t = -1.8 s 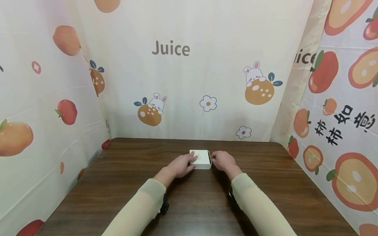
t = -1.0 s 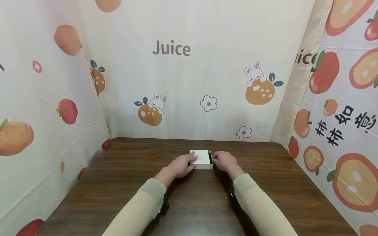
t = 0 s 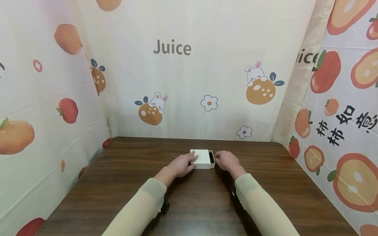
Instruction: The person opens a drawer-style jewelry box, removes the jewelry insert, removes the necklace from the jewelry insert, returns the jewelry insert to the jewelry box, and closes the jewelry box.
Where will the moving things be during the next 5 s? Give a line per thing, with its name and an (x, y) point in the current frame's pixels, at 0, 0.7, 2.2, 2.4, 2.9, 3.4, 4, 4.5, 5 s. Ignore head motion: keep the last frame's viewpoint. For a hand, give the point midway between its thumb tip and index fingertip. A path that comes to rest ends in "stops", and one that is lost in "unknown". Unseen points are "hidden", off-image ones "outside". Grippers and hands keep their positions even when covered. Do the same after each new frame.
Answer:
right hand: (216, 161) (217, 161) (221, 161) (221, 161) (222, 161) (223, 161) (225, 162) stops

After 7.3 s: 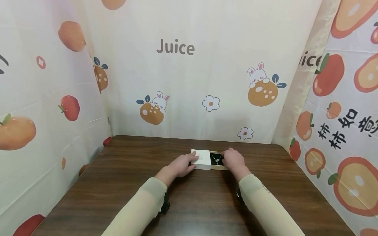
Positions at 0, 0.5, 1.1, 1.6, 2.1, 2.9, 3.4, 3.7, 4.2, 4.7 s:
black square jewelry insert: (217, 159) (217, 159) (218, 158) (218, 157) (220, 157) (222, 147) (220, 141) (217, 138) (210, 138) (207, 139)
silver necklace: (217, 160) (217, 160) (216, 160) (215, 159) (218, 157) (220, 149) (218, 142) (215, 140) (209, 140) (206, 141)
right hand: (224, 160) (225, 160) (224, 155) (225, 157) (227, 156) (230, 148) (229, 141) (225, 139) (220, 138) (217, 139)

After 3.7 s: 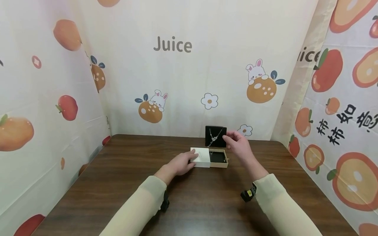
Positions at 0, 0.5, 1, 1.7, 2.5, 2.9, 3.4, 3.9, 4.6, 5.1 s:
black square jewelry insert: (216, 136) (209, 136) (205, 137) (205, 138) stops
silver necklace: (214, 138) (208, 138) (204, 140) (204, 140) (205, 141) (205, 141) (204, 142) (204, 143) (204, 142) (203, 138)
left hand: (198, 160) (198, 160) (197, 160) (195, 154) (191, 128) (198, 131) (205, 142) (205, 145) (204, 144) (203, 139)
right hand: (224, 137) (218, 136) (215, 137) (214, 138) (215, 138) (215, 138) stops

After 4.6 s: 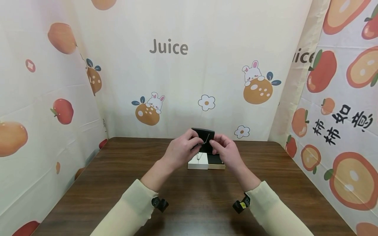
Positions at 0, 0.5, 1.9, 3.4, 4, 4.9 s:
black square jewelry insert: (204, 140) (203, 142) (201, 145) (202, 148) stops
silver necklace: (201, 144) (200, 140) (191, 122) (175, 101) (170, 102) (167, 115)
left hand: (201, 146) (200, 141) (192, 122) (171, 99) (167, 99) (166, 113)

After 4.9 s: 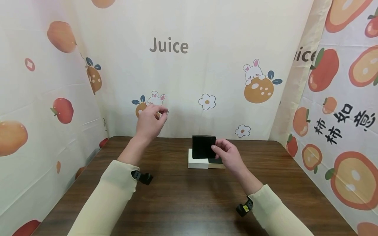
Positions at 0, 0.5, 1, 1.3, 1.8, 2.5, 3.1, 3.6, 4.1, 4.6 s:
silver necklace: (168, 114) (164, 122) (157, 129) (152, 133) (148, 141) (152, 155) (152, 161) stops
left hand: (166, 112) (163, 119) (155, 127) (151, 130) (147, 137) (151, 151) (150, 160) (148, 164) (147, 162) (152, 157)

